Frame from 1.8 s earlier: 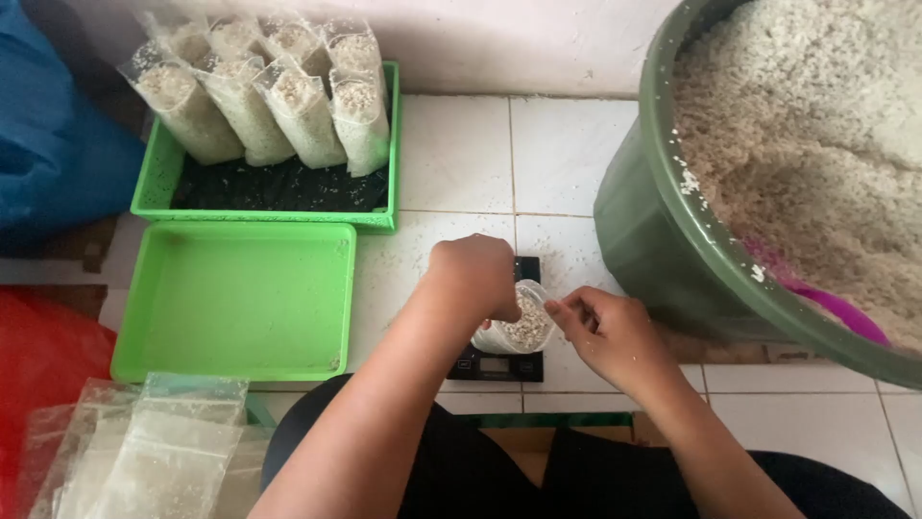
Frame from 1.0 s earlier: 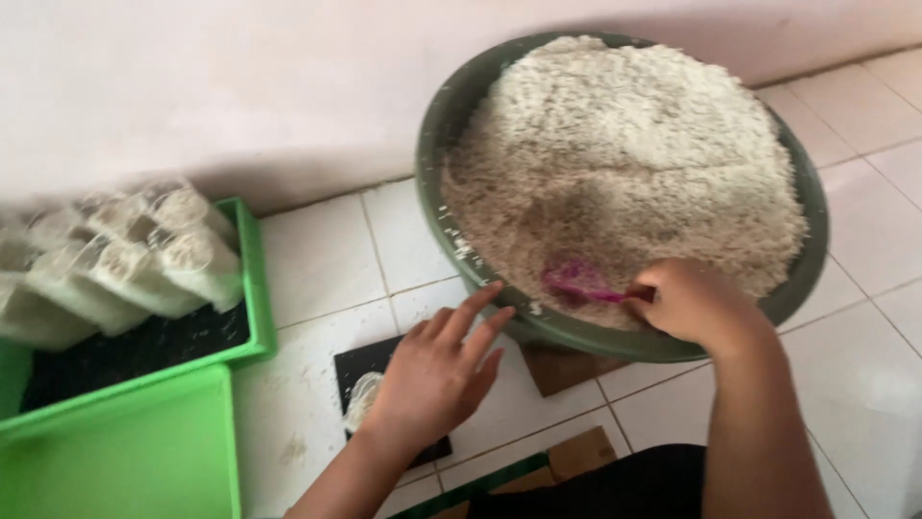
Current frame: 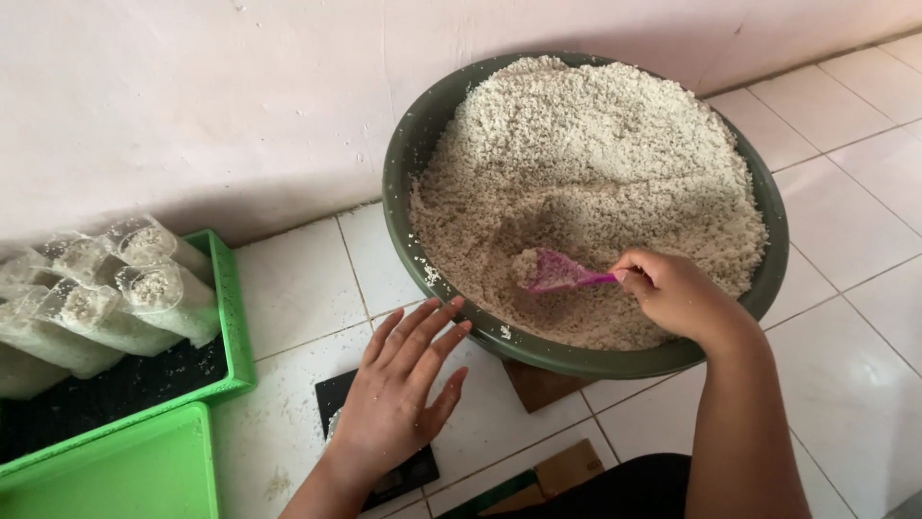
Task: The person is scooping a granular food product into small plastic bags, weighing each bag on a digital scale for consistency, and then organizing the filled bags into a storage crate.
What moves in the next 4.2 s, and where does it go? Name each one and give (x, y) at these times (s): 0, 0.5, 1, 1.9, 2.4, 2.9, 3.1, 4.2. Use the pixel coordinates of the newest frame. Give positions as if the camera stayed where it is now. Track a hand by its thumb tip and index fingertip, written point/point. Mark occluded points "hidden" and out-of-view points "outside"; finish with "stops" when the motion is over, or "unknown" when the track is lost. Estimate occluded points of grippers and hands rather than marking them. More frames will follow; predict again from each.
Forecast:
pink plastic spoon: (568, 272) (574, 267) (556, 296) (371, 406) (361, 417) (396, 383) (479, 295) (556, 287)
small clear plastic bag of grains: (336, 424) (336, 424) (336, 424) (358, 444) stops
left hand: (463, 374)/(467, 320) (443, 365)/(440, 316) (337, 402)/(334, 389) (336, 426)/(327, 405) (319, 433)/(330, 416) (308, 377)/(315, 380) (332, 346)/(328, 346) (453, 376)/(459, 314)
right hand: (627, 280)/(614, 282) (637, 278)/(631, 279) (655, 284)/(657, 277) (474, 390)/(466, 379) (471, 397)/(464, 393) (506, 365)/(501, 355) (588, 301)/(582, 288) (596, 289)/(593, 293)

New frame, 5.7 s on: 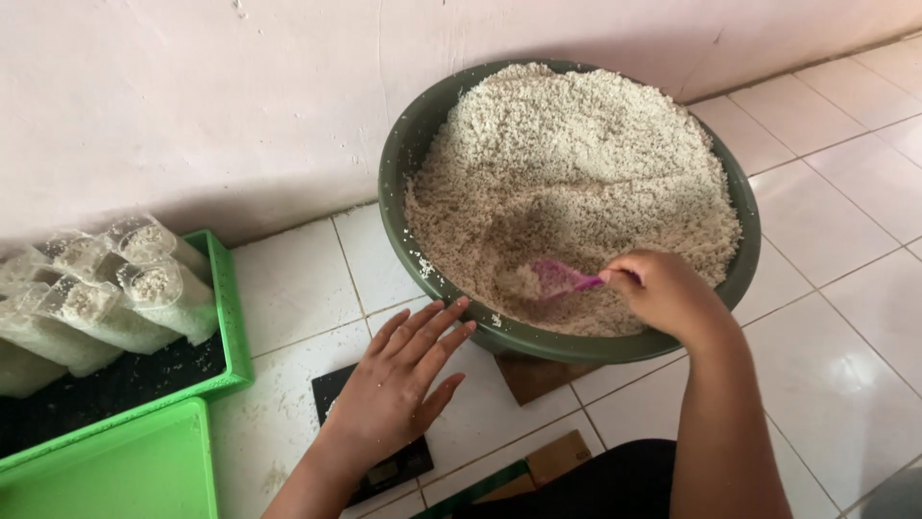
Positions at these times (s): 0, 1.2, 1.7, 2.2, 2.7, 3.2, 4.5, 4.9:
pink plastic spoon: (562, 280) (547, 272) (427, 361) (396, 381) (394, 380) (399, 381) (552, 298) (564, 273)
small clear plastic bag of grains: (361, 432) (361, 432) (359, 432) (341, 439) (335, 442) (331, 433) stops
left hand: (462, 377)/(471, 318) (352, 376)/(349, 352) (346, 423)/(335, 401) (310, 417)/(317, 406) (331, 429)/(307, 408) (294, 405)/(299, 395) (454, 394)/(463, 323) (453, 395)/(454, 315)
right hand: (617, 282)/(602, 281) (634, 279)/(624, 257) (500, 349)/(488, 343) (464, 376)/(454, 365) (468, 378)/(455, 366) (479, 377)/(462, 364) (597, 297)/(586, 299) (630, 281)/(617, 276)

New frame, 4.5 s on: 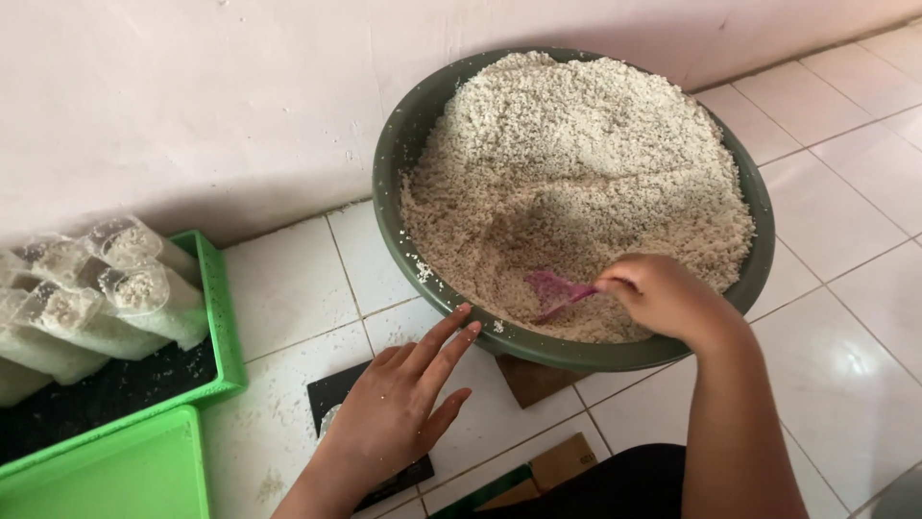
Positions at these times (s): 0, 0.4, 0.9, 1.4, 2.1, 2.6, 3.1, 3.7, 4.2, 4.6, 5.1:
pink plastic spoon: (562, 293) (574, 266) (526, 306) (402, 394) (398, 393) (401, 398) (552, 226) (559, 281) (568, 257) (511, 309) (405, 392)
small clear plastic bag of grains: (330, 421) (330, 421) (330, 421) (349, 452) stops
left hand: (464, 396)/(472, 322) (464, 397)/(463, 315) (341, 371)/(331, 366) (330, 444)/(314, 417) (303, 419)/(318, 415) (305, 414)/(320, 409) (395, 367)/(407, 345) (466, 367)/(470, 315) (434, 358)/(431, 319) (344, 411)/(336, 390) (318, 415)/(323, 408)
right hand: (608, 291)/(597, 293) (644, 274)/(630, 269) (623, 305)/(606, 293) (483, 385)/(457, 376) (483, 395)/(462, 386) (488, 401)/(463, 390) (633, 264)/(616, 248) (603, 282)/(589, 282) (648, 265)/(632, 264) (612, 295)/(586, 295) (486, 393)/(464, 379)

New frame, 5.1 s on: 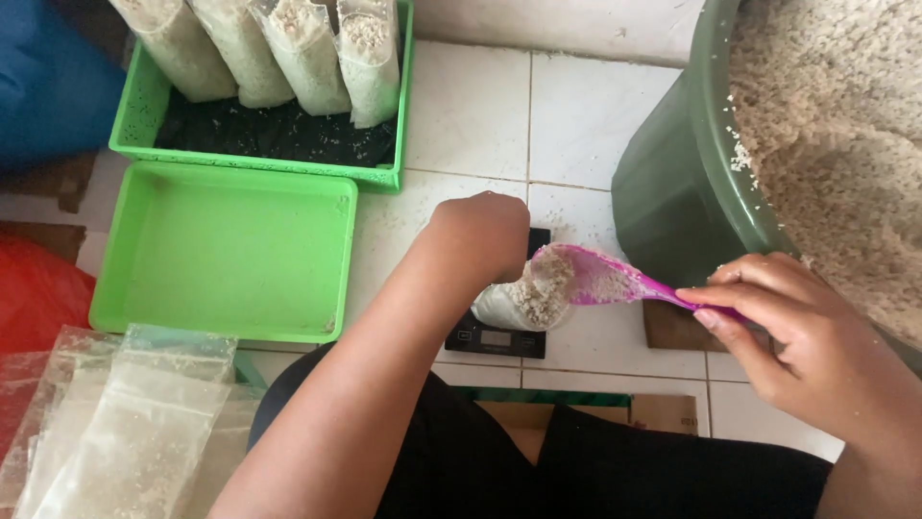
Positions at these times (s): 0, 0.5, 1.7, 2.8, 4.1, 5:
pink plastic spoon: (605, 280) (606, 278) (616, 275) (795, 225) (612, 277) (612, 281)
left hand: (494, 257)/(494, 254) (485, 263)/(486, 251) (487, 245)/(487, 245) (708, 291)/(762, 221) (508, 288)/(482, 271) (482, 274)/(481, 262)
right hand: (712, 325)/(690, 299) (704, 333)/(687, 313) (727, 334)/(711, 309) (872, 266)/(843, 251) (732, 319)/(697, 296) (717, 346)/(695, 328)

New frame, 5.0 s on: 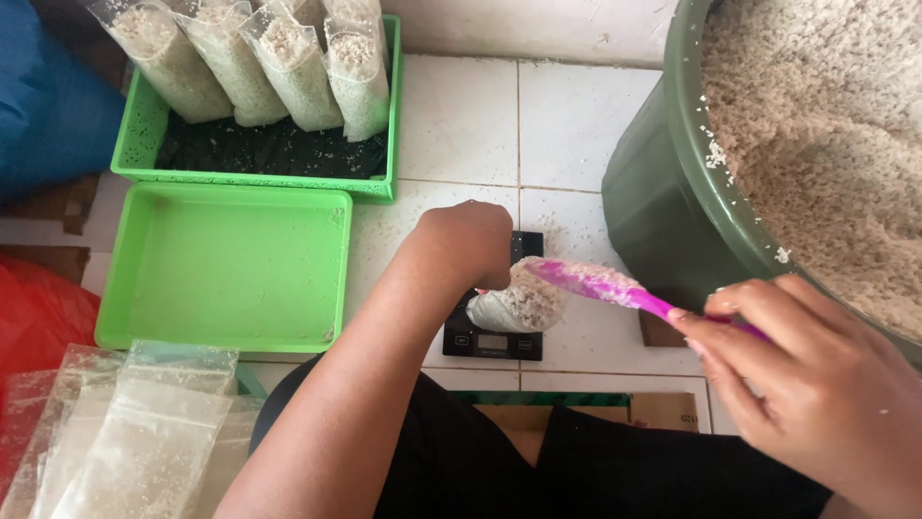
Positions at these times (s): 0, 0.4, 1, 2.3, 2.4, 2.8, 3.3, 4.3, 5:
pink plastic spoon: (605, 284) (590, 285) (588, 293) (601, 284) (605, 280) (606, 278) (639, 259) (830, 217) (791, 229)
left hand: (478, 282)/(477, 270) (474, 282)/(477, 283) (487, 292)/(475, 278) (479, 280)/(468, 265) (480, 275)/(470, 255) (475, 260)/(472, 249) (476, 261)/(473, 247) (697, 283)/(757, 210) (668, 281)/(731, 217)
right hand: (710, 344)/(688, 327) (709, 337)/(679, 315) (698, 353)/(674, 321) (713, 351)/(684, 320) (726, 341)/(698, 313) (727, 334)/(702, 313) (763, 317)/(738, 293) (875, 264)/(870, 258) (880, 268)/(856, 259)

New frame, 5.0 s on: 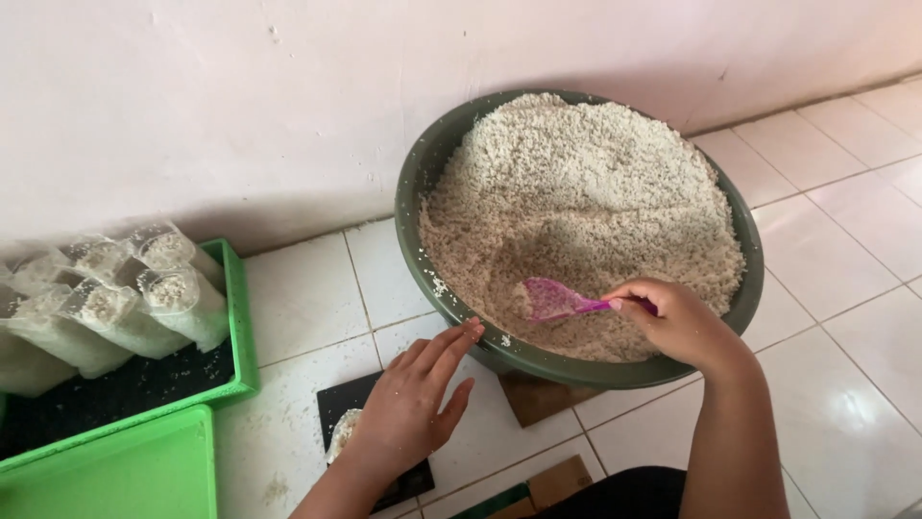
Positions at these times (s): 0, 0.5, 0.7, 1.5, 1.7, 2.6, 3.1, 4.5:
pink plastic spoon: (559, 300) (573, 279) (512, 331) (401, 404) (405, 404) (414, 391) (412, 391) (559, 237)
small clear plastic bag of grains: (344, 434) (344, 434) (344, 434) (353, 452) stops
left hand: (465, 388)/(476, 328) (362, 358)/(361, 347) (344, 403)/(332, 398) (332, 443)/(324, 422) (329, 444)/(322, 422) (317, 434)/(317, 421) (311, 423)/(315, 418) (318, 348)/(332, 338)
right hand: (620, 308)/(608, 305) (658, 290)/(644, 282) (598, 330)/(582, 325) (483, 405)/(463, 400) (488, 406)/(464, 399) (492, 397)/(474, 384) (491, 398)/(475, 385) (639, 272)/(628, 258)

